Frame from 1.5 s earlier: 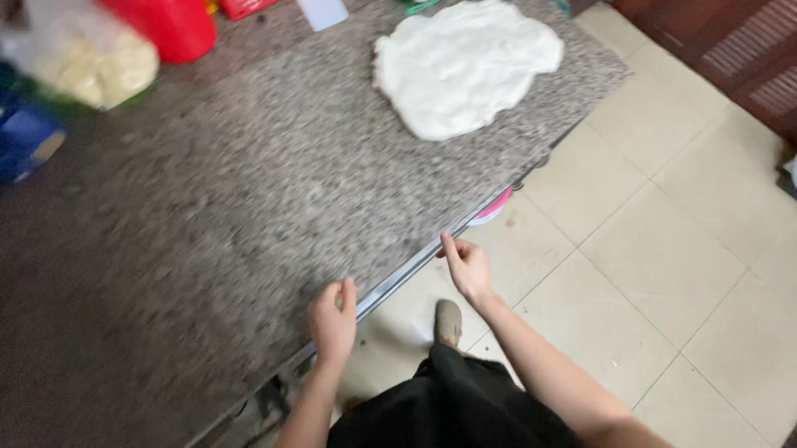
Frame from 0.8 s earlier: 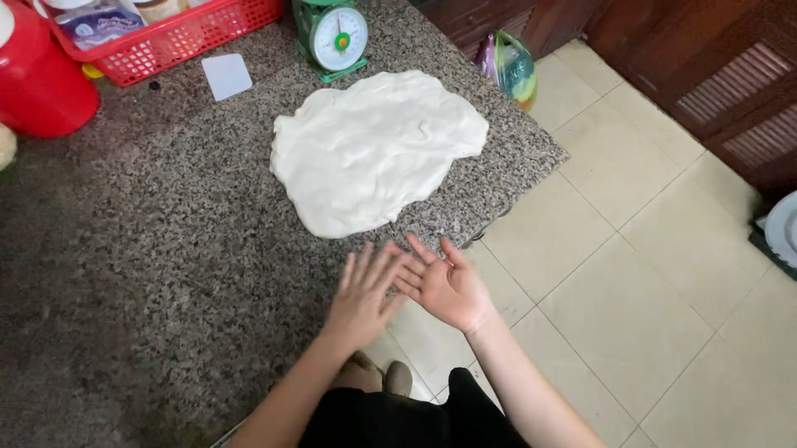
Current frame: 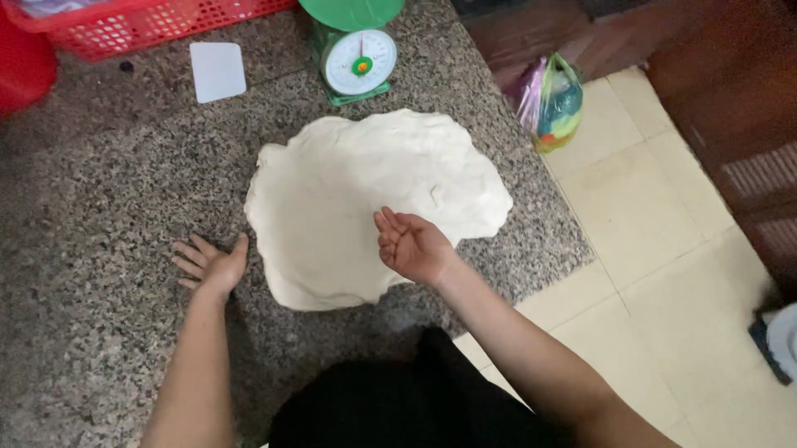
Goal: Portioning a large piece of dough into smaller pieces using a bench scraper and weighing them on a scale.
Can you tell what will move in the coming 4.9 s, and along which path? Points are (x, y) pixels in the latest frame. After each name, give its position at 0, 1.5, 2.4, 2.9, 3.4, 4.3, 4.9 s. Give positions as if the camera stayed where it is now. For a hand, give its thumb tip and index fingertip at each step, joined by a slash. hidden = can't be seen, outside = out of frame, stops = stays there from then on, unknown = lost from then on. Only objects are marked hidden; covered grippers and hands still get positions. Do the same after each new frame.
white plastic bench scraper: (218, 71) (206, 60) (212, 387) outside outside outside outside
left hand: (247, 235)/(189, 237) (267, 234)/(200, 232) (134, 304)/(202, 281) outside outside outside outside
right hand: (398, 216)/(385, 211) (214, 80)/(224, 68) (262, 372)/(237, 321) outside outside outside outside

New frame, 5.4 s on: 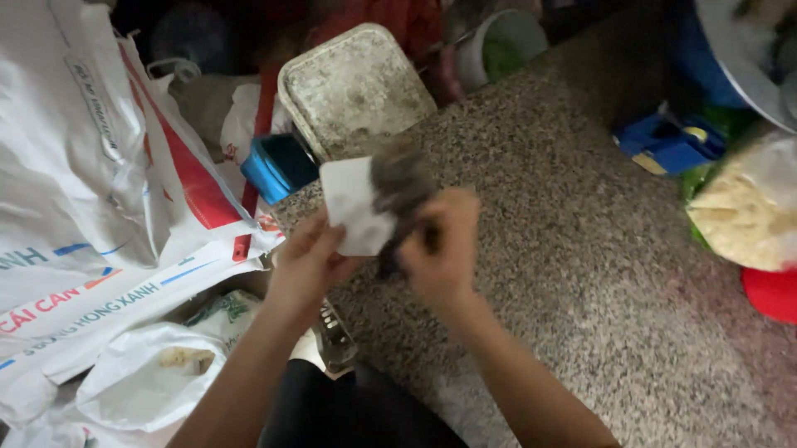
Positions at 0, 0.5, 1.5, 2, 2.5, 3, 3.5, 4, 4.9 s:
white plastic bench scraper: (354, 205) (382, 335) outside outside outside outside outside outside outside
dark patterned cloth: (403, 199) (290, 213) outside outside outside outside outside outside outside
left hand: (334, 230)/(336, 209) (272, 271)/(302, 242) outside outside outside outside outside outside outside
right hand: (415, 228)/(422, 214) (264, 237)/(259, 200) outside outside outside outside outside outside outside

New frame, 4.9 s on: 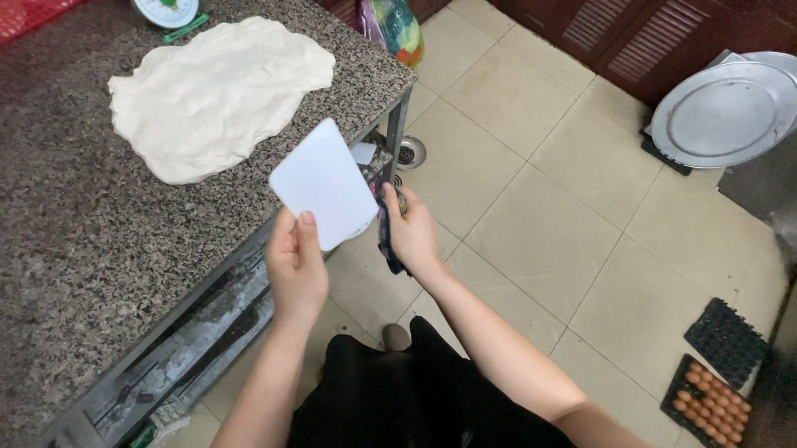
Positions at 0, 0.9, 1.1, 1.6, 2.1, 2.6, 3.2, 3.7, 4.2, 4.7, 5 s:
white plastic bench scraper: (324, 184) (349, 221) (334, 205) (332, 203) (326, 213) (343, 221) (324, 222) (348, 228) (363, 228) (362, 248) (344, 208)
dark patterned cloth: (389, 230) (414, 216) (419, 202) (387, 191) (433, 193) (395, 204) (429, 195) (387, 219) (397, 199) (382, 209) (408, 188)
left hand: (308, 217)/(321, 198) (323, 225)/(339, 211) (319, 221)/(333, 207) (333, 234)/(349, 214) (317, 237)/(316, 215) (350, 241)/(339, 220) (320, 245)/(299, 225) (349, 236)/(343, 229) (360, 258)/(355, 252) (358, 265)/(353, 265) (339, 244)/(338, 224)
right hand: (385, 187)/(380, 206) (388, 197)/(382, 188) (435, 156)/(405, 166) (372, 177)/(382, 159) (447, 154)/(429, 172) (384, 187)/(405, 167) (430, 165)/(427, 163) (391, 185)/(384, 186) (401, 164)/(386, 173) (372, 193)/(365, 196) (410, 152)/(395, 170)

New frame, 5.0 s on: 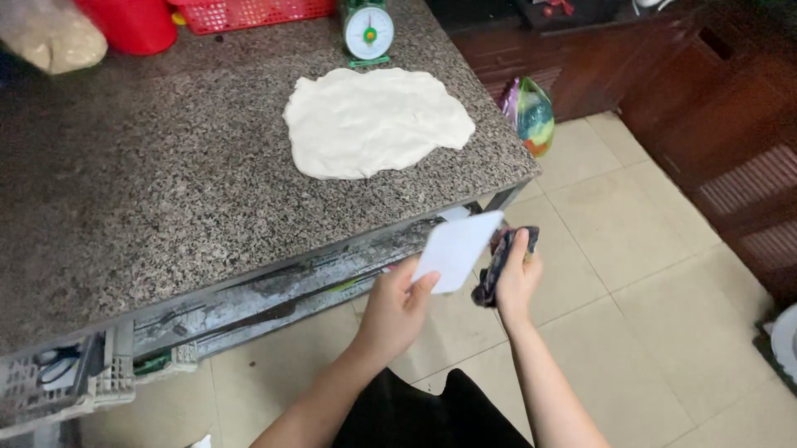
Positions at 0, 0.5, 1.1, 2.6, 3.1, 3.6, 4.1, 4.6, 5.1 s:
white plastic bench scraper: (456, 251) (247, 229) (196, 180) (437, 132) (406, 104) stops
dark patterned cloth: (501, 261) (411, 249) (284, 17) (268, 36) stops
left hand: (438, 278)/(442, 262) (243, 231)/(246, 222) (181, 169)/(185, 170) (328, 104)/(340, 102) (368, 82)/(399, 88) (509, 70)/(515, 73) (444, 97)/(439, 87) (369, 64)/(372, 62) (354, 108)/(357, 108)
right hand: (524, 232)/(500, 240) (416, 224)/(404, 224) (282, 4)/(296, 21) (466, 117)/(460, 122) (415, 97)/(423, 78) (533, 141)/(511, 139) (540, 71)/(526, 72) (406, 24)/(401, 28) (383, 4)/(380, 13)

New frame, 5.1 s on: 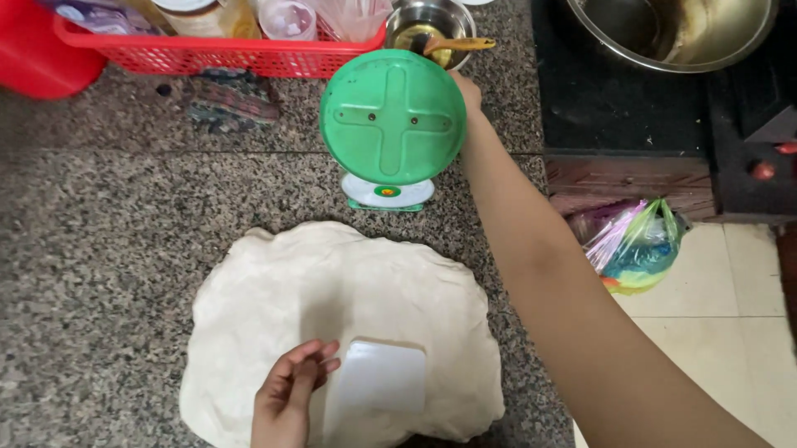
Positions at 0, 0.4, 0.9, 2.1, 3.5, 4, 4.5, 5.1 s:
small steel oil bowl with brush: (430, 31) (474, 102) (492, 175) stops
left hand: (308, 362)/(319, 346) (330, 367)/(343, 351) (389, 386)/(401, 366) (343, 311)/(377, 295) (234, 413)/(244, 357) (251, 400)/(223, 351) (299, 390)/(281, 342) (227, 424)/(212, 402)
right hand: (453, 70)/(446, 79) (502, 130)/(496, 132) (537, 200)/(556, 177) (446, 298)/(426, 265) (291, 439)/(239, 440) (283, 424)/(298, 368) outside/(349, 397) (391, 393)/(402, 364)

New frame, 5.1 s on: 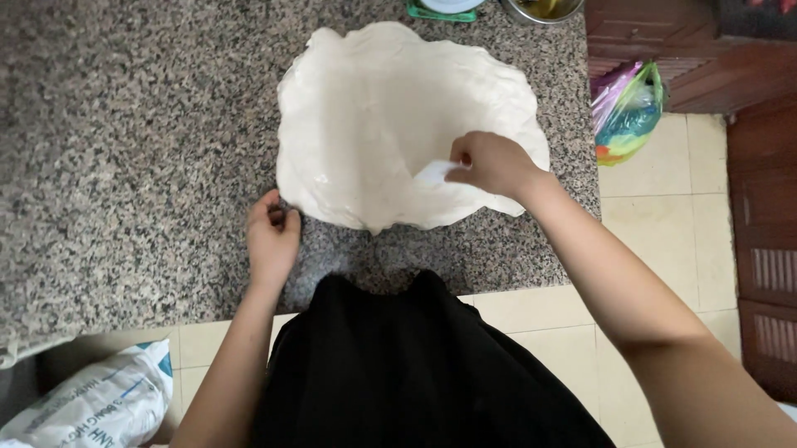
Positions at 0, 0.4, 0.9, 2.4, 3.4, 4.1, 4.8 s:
white plastic bench scraper: (437, 173) (408, 157) (288, 183) (346, 187) (351, 200) (443, 190) (410, 188)
large white dough slab: (405, 127) (405, 127) (384, 132) (383, 133) (407, 129) (414, 143) (400, 125)
left hand: (293, 211)/(276, 194) (304, 206)/(285, 195) (305, 204)/(294, 197) (309, 249)/(291, 224) (360, 248)/(365, 210) (386, 244)/(392, 208) (402, 229)/(411, 191)
right hand: (450, 177)/(458, 158) (408, 176)/(406, 151) (300, 194)/(284, 177) (352, 193)/(327, 182) (365, 206)/(345, 193) (444, 196)/(425, 186) (419, 197)/(401, 186)

